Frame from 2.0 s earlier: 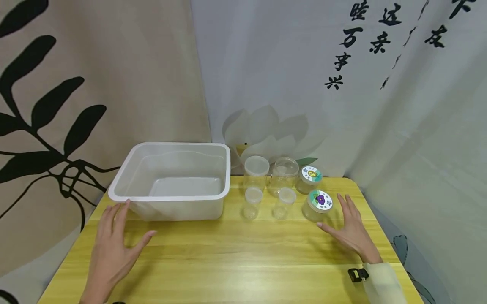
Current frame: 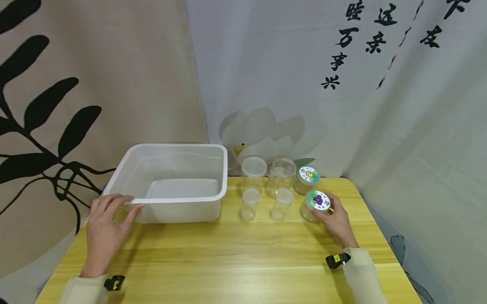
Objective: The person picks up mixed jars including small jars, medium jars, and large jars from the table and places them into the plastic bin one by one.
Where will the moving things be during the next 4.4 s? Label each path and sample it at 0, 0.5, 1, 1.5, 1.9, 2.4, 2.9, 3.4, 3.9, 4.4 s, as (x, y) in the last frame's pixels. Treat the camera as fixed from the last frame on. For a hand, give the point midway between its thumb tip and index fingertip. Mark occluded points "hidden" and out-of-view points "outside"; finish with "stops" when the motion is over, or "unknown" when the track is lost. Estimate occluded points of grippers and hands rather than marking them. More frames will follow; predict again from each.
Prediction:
clear jar with purple grape lid label: (315, 205) (315, 205) (317, 202) (318, 196) (317, 190) (316, 181) (311, 175) (300, 171) (289, 167) (277, 162)
right hand: (314, 200) (314, 199) (317, 196) (316, 191) (315, 184) (314, 176) (309, 169) (297, 165) (285, 161) (274, 157)

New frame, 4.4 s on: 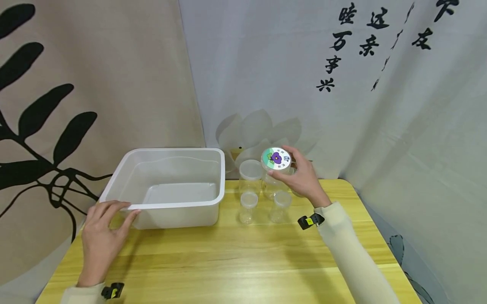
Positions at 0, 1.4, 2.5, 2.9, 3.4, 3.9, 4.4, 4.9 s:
clear jar with purple grape lid label: (275, 165) (243, 153) (206, 150) (199, 194) stops
right hand: (272, 159) (238, 147) (200, 146) (196, 146) (202, 147) (214, 148) (229, 148) (243, 150)

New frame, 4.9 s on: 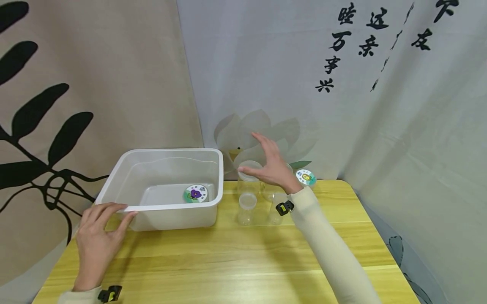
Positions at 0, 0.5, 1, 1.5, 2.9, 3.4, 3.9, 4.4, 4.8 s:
right hand: (242, 150) (258, 152) (273, 156) (288, 161) (302, 173) (301, 178) (299, 178) (300, 177) (303, 176)

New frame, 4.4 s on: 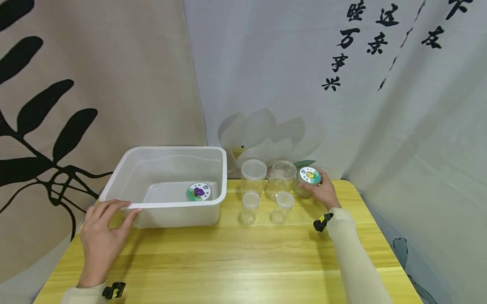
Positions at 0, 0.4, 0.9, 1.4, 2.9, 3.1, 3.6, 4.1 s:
clear jar with yellow cartoon lid label: (307, 181) (308, 180) (311, 178) (312, 175) (311, 164) (307, 162) (300, 159) (288, 156)
right hand: (304, 176) (307, 175) (309, 174) (311, 171) (308, 159) (304, 158) (296, 155) (285, 153)

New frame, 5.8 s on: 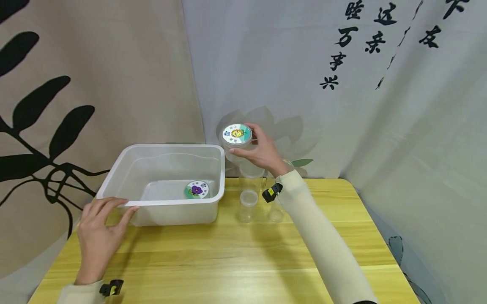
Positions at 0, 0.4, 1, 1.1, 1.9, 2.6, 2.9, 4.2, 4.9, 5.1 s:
clear jar with yellow cartoon lid label: (237, 141) (226, 140) (208, 141) (205, 142) (183, 186) stops
right hand: (233, 137) (221, 137) (203, 138) (200, 139) (205, 139) (230, 137) (241, 138) (278, 161) (283, 180) (284, 186)

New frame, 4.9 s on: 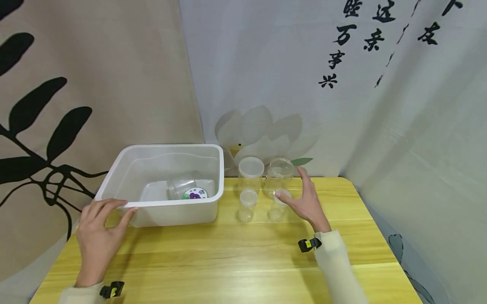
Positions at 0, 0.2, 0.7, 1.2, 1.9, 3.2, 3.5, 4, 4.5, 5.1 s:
small clear jar with translucent lid: (279, 206) (279, 206) (279, 206) (279, 206) (276, 204) (269, 192) (269, 190) (264, 181) (252, 168) (239, 159)
right hand: (283, 180) (284, 185) (278, 200) (275, 205) (272, 203) (267, 193) (264, 189) (260, 181) (251, 170) (235, 159)

